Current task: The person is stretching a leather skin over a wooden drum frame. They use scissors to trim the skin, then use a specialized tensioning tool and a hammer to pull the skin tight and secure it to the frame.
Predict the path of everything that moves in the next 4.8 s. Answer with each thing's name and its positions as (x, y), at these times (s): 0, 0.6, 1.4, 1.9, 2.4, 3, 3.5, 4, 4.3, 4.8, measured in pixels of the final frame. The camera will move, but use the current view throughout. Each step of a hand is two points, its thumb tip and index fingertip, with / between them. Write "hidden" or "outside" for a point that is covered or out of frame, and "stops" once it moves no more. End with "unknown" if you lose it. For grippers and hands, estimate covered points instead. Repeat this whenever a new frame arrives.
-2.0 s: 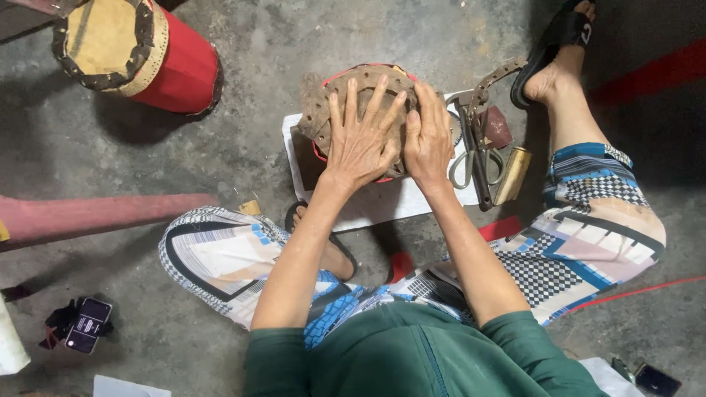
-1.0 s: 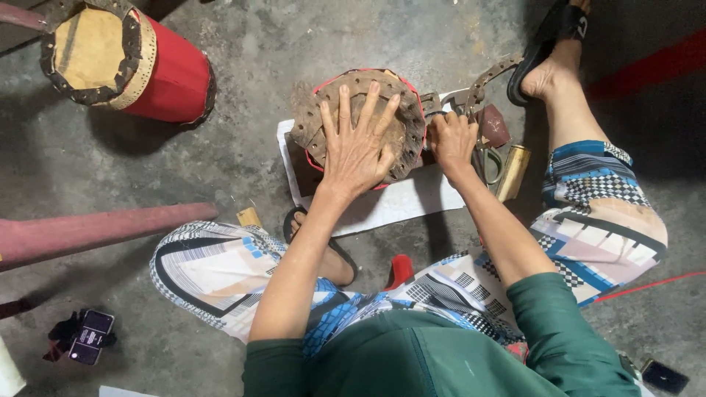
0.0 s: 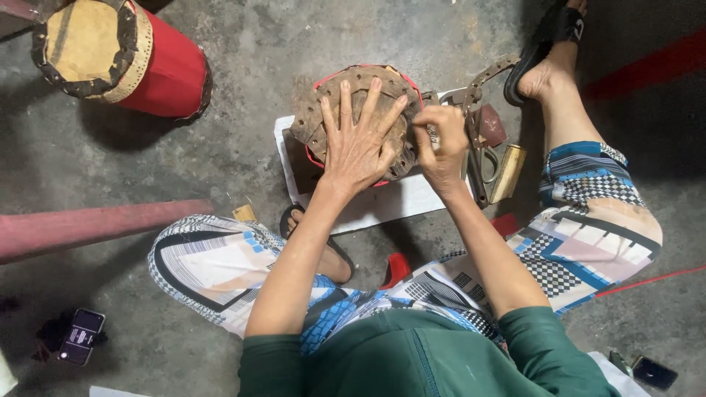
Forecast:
small metal nail: (415, 122) (414, 116) (429, 119) (417, 123) (420, 125) (421, 123) (420, 122) (420, 126) (419, 127) hidden
left hand: (385, 143)/(406, 99) (419, 178)/(403, 99) (408, 171)/(403, 98) (410, 171)/(403, 100) (409, 170)/(403, 99) (409, 169)/(402, 99) (409, 169)/(402, 100) (411, 158)/(405, 101) (411, 158)/(406, 101) (418, 156)/(405, 101)
right hand: (414, 122)/(415, 124) (416, 120)/(415, 121) (432, 119)/(438, 113) (419, 122)/(422, 121) (425, 124)/(427, 124) (429, 120)/(430, 123) (423, 121)/(426, 125) (422, 125)/(424, 131) (420, 127)/(422, 131) (449, 123)/(446, 119)

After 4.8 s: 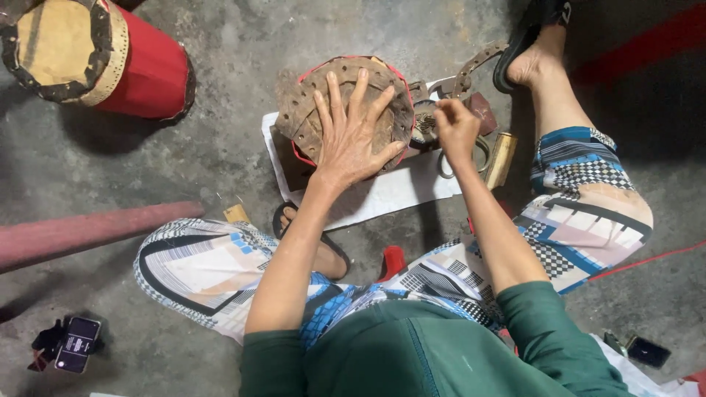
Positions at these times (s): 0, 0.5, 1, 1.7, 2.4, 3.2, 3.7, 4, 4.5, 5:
small metal nail: hidden hidden hidden hidden (440, 93) (408, 131) stops
left hand: (407, 144)/(392, 88) (407, 143)/(393, 88) (407, 143)/(394, 88) (398, 143)/(394, 87) (399, 140)/(393, 86) (401, 139)/(394, 87) (403, 140)/(396, 88) (403, 142)/(396, 88) (398, 140)/(396, 130) (394, 144)/(400, 130)
right hand: (439, 109)/(435, 105) (426, 121)/(422, 112) (423, 119)/(421, 120) (452, 103)/(451, 106) (442, 99)/(445, 94) (412, 126)/(415, 131) (412, 125)/(416, 133) (411, 124)/(416, 132) (405, 128)/(416, 133) (410, 136)/(409, 131)

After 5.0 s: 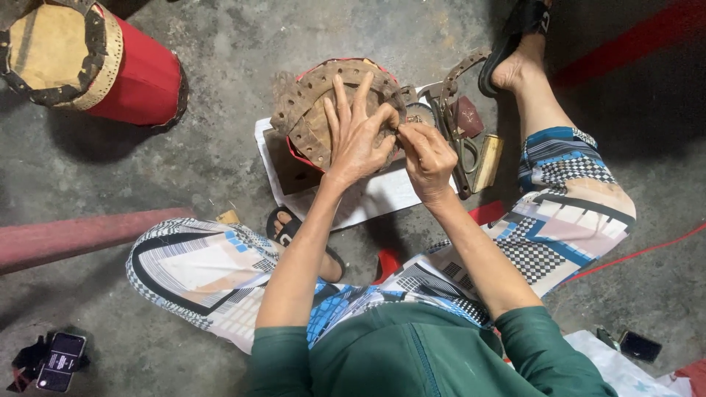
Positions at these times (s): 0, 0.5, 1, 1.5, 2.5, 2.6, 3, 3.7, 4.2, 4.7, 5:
large metal scissors: (458, 142) (458, 142) (458, 142) (458, 142) (458, 142) (458, 142) (458, 142) (458, 142) (467, 138) (490, 128) (486, 133)
left hand: (386, 142)/(392, 129) (391, 135)/(395, 131) (399, 136)/(397, 132) (399, 134)/(399, 131) (399, 137)/(399, 138) (399, 137)/(400, 138) (398, 139)/(399, 139) (401, 138)/(400, 138) stops
right hand: (402, 133)/(401, 129) (404, 138)/(399, 129) (412, 138)/(402, 126) (414, 141)/(403, 125) (515, 119)/(521, 110) (521, 127)/(527, 118) (499, 163)/(495, 154) (452, 165)/(461, 159) (447, 157)/(469, 141) (474, 145)/(496, 131) (459, 143)/(466, 141)

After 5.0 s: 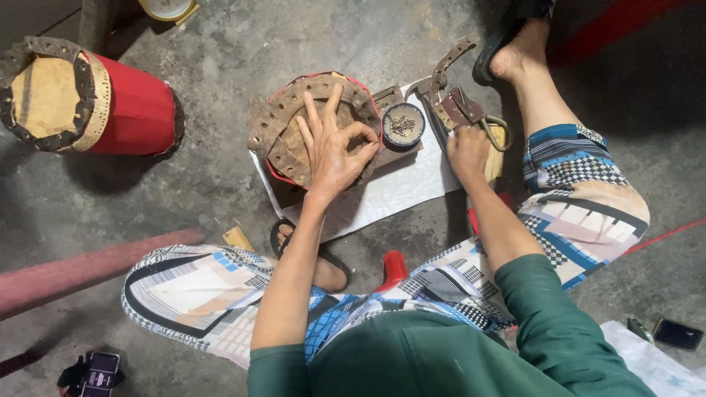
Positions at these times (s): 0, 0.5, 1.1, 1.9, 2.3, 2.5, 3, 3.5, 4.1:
claw hammer with dark handle: (443, 137) (438, 132) (427, 114) (384, 119) (384, 120) (383, 119) (382, 120) stops
curved perforated leather strip: (448, 58) (448, 58) (474, 92) (464, 102) stops
right hand: (452, 138)/(458, 136) (432, 147)/(435, 137) (409, 129)/(423, 130) (365, 141)/(385, 131) stops

